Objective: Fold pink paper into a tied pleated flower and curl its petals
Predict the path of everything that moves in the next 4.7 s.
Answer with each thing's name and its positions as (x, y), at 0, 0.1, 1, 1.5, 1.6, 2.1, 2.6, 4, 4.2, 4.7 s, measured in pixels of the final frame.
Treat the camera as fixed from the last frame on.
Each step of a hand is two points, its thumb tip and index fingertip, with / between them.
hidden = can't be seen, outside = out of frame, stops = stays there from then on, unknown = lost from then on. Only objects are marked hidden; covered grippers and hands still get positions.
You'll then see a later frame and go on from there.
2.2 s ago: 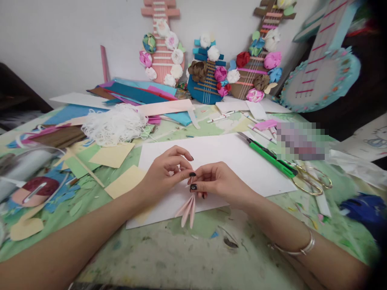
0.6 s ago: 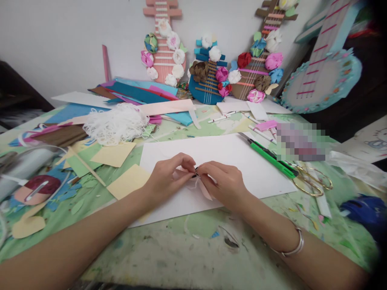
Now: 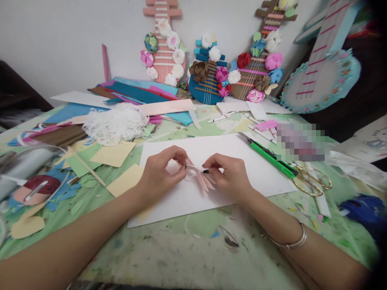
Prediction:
pink pleated paper flower tied with white string: (199, 172) (195, 170) (200, 169) (199, 172) (198, 173) (203, 173) (208, 185) (191, 160) (196, 155) (194, 168)
left hand: (181, 166)/(186, 162) (179, 163)/(183, 160) (188, 168)/(191, 168) (190, 167)/(196, 166) (191, 168)/(195, 168) (190, 169)/(191, 171) (197, 181)/(191, 189) (192, 170)/(193, 170) (182, 162)/(184, 161) (198, 175)/(196, 155)
right hand: (212, 169)/(206, 171) (212, 170)/(206, 172) (201, 175)/(198, 168) (199, 167)/(196, 170) (200, 165)/(197, 170) (208, 157)/(204, 164) (204, 169)/(206, 177) (201, 166)/(206, 167) (208, 158)/(210, 160) (204, 168)/(196, 164)

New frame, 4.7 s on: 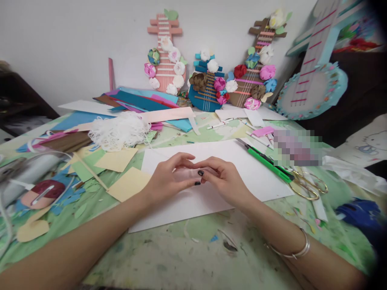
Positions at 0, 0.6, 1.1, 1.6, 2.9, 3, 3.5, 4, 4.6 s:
pink pleated paper flower tied with white string: (193, 173) (190, 173) (190, 172) (192, 174) (178, 154) (176, 151) (171, 148) (178, 159) (180, 160)
gold-handled scissors: (301, 179) (301, 179) (301, 179) (301, 179) (303, 181) (304, 179) (279, 172) (207, 185) (209, 185)
left hand: (197, 179)/(195, 161) (197, 175)/(191, 176) (196, 175)/(191, 175) (193, 171)/(196, 171) (180, 154)/(183, 152) (177, 150)/(181, 150) (172, 149)/(174, 145) (179, 156)/(181, 154) (182, 159)/(184, 156)
right hand: (203, 172)/(195, 169) (200, 173)/(203, 173) (202, 171)/(200, 170) (204, 171)/(200, 169) (301, 180)/(303, 179) (299, 179)/(306, 183) (272, 171)/(274, 178) (207, 193)/(213, 195) (212, 192)/(215, 197)

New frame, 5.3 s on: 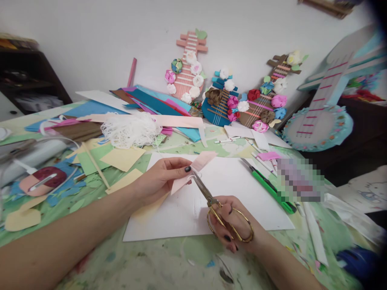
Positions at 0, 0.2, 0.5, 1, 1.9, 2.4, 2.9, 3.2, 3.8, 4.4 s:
pink pleated paper flower tied with white string: (192, 171) (192, 172) (190, 166) (191, 168) (190, 169) (194, 177) (205, 194) (206, 195) (205, 197) (183, 161)
gold-handled scissors: (216, 206) (216, 209) (217, 209) (219, 207) (228, 195) (233, 182) stops
left hand: (192, 170)/(194, 167) (192, 172)/(193, 167) (189, 167)/(190, 161) (191, 169)/(192, 166) (191, 172)/(191, 166) (196, 179)/(195, 175) (200, 202)/(205, 197) (197, 203)/(204, 195) (198, 206)/(200, 191) (190, 165)/(183, 157)
right hand: (220, 204)/(215, 226) (219, 210)/(216, 225) (221, 215)/(217, 222) (216, 206)/(219, 219) (222, 190)/(226, 205) (231, 186)/(226, 182) (208, 201)/(204, 198) (208, 204)/(200, 197) (210, 207)/(198, 199) (220, 195)/(213, 190)

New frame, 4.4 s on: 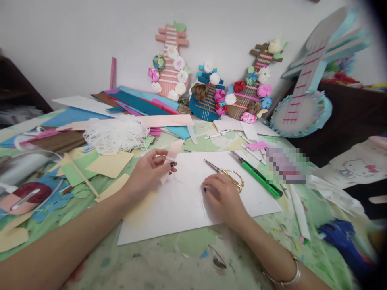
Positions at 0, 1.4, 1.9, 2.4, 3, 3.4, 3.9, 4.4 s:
pink pleated paper flower tied with white string: (171, 161) (189, 180) (195, 185) (189, 185) (186, 177) (186, 178) (188, 183) (187, 189)
left hand: (177, 164)/(171, 156) (188, 176)/(193, 172) (190, 185)/(194, 175) (184, 183)/(188, 184) (183, 180)/(185, 182) (183, 182)/(187, 185) (184, 183)/(188, 186) (183, 187)/(188, 189)
right hand: (211, 189)/(203, 185) (195, 178)/(190, 181) (196, 180)/(194, 183) (195, 180)/(198, 178) (195, 183)/(205, 171) (188, 189)/(188, 184) (195, 187)/(189, 186) (195, 188)/(189, 189)

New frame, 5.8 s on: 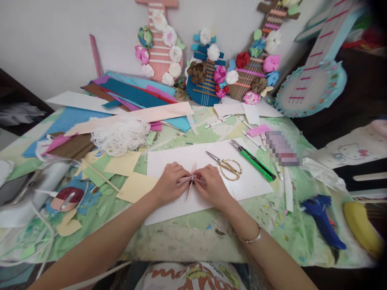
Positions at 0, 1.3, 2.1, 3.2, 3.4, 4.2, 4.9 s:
left hand: (189, 180)/(191, 179) (191, 180)/(193, 179) (182, 174)/(186, 174) (180, 171)/(181, 173) (180, 171)/(181, 173) (180, 174)/(180, 176) (177, 169)/(176, 174)
right hand: (196, 181)/(194, 177) (196, 181)/(194, 183) (205, 173)/(199, 174) (208, 172)/(205, 175) (208, 171)/(205, 176) (210, 169)/(205, 168) (252, 152)/(249, 146)

